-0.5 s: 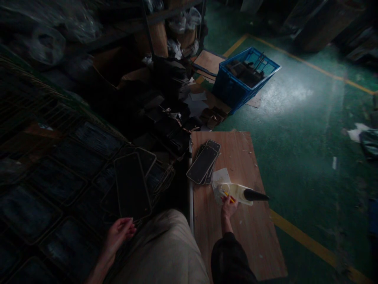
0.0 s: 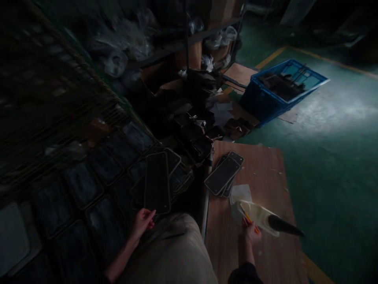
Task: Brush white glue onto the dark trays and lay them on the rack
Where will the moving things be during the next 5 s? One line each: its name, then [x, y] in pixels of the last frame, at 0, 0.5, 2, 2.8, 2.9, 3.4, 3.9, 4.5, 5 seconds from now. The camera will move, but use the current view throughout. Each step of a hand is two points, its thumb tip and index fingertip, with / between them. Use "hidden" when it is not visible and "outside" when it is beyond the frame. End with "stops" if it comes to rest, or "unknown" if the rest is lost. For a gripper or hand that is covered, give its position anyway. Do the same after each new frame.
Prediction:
orange-handled glue brush: [250, 222] hidden [137, 210] [143, 200] [141, 212] [147, 160] [147, 210] [147, 208] [160, 206]
left hand: [156, 211]/[150, 214] [149, 208]/[142, 214] [141, 210]/[139, 215] stops

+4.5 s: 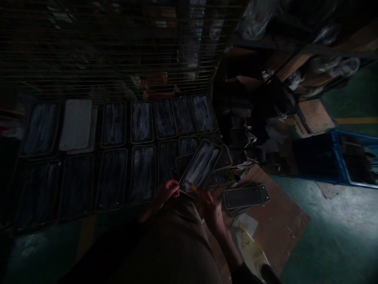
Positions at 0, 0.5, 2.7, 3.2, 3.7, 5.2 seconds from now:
orange-handled glue brush: [200, 193] [207, 198] hidden [205, 184] [225, 174] [209, 176]
dark rectangular tray: [200, 167] [200, 168] [113, 121] [108, 123] stops
dark rectangular tray: [221, 158] [221, 158] [221, 158] [221, 158] [221, 158] [200, 168]
left hand: [181, 186]/[178, 185] [181, 186]/[178, 185] [88, 142]/[90, 135] unknown
right hand: [202, 199]/[196, 192] [211, 202]/[207, 196] unknown

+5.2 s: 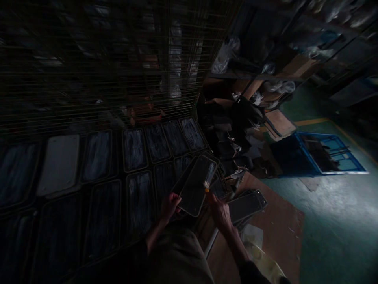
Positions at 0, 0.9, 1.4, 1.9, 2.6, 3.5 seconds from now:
orange-handled glue brush: [209, 192] [209, 167] [194, 194] [190, 204] [216, 168] [203, 211]
right hand: [212, 201]/[206, 194] [211, 171]/[208, 167] [198, 204]/[191, 198] [197, 211]/[191, 206] [218, 174]/[214, 168] [211, 223]/[204, 218]

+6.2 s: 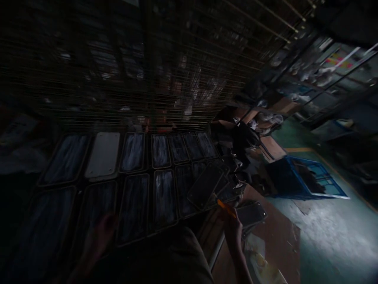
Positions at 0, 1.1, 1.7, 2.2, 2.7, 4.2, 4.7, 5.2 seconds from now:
orange-handled glue brush: [226, 208] [221, 186] [248, 203] [272, 264] [264, 262] [266, 268] [268, 260] [234, 181]
dark rectangular tray: [205, 185] [214, 181] [215, 181] [216, 185] [214, 185] [217, 185] [220, 183] [217, 181]
left hand: [136, 212]/[138, 210] [197, 193]/[194, 192] [197, 197]/[191, 199] [198, 201]/[189, 199] [197, 202]/[187, 200] [198, 202]/[190, 199] [201, 199]/[194, 199] [199, 198]/[194, 199]
right hand: [226, 213]/[224, 205] [224, 193]/[219, 189] [252, 205]/[249, 203] [272, 258]/[268, 261] [262, 262]/[262, 258] [271, 266]/[268, 268] [273, 262]/[271, 266] [235, 185]/[232, 181]

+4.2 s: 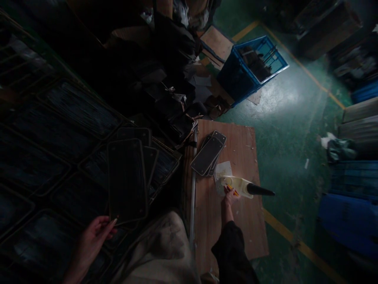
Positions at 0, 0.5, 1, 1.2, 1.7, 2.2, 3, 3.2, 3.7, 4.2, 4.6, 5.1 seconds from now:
orange-handled glue brush: [232, 190] [229, 195] [133, 168] [117, 161] [125, 225] [111, 174] [108, 235] [122, 179] [119, 184] [125, 156] [134, 182] [128, 232]
left hand: [117, 221]/[111, 220] [114, 219]/[112, 220] [110, 221]/[110, 221] stops
right hand: [235, 187]/[233, 187] [233, 195]/[232, 197] [136, 178]/[133, 169] [122, 170]/[116, 164] [134, 236]/[127, 234] [114, 179]/[109, 174] [119, 230]/[113, 227] [124, 185]/[123, 179] [132, 190]/[121, 190] [135, 164]/[124, 159] [138, 189]/[131, 186] [139, 238]/[128, 238]

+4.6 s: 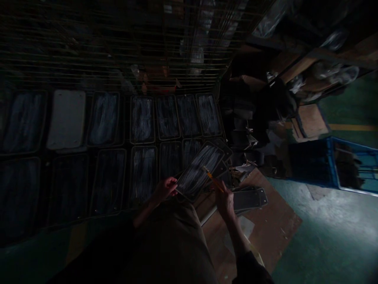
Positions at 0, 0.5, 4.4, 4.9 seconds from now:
orange-handled glue brush: [215, 181] [197, 207] [226, 188] [230, 178]
dark rectangular tray: [200, 170] [202, 170] [54, 196] [54, 196]
right hand: [216, 188]/[210, 181] [202, 218]/[195, 210] [225, 194]/[226, 185] [230, 185]/[229, 176]

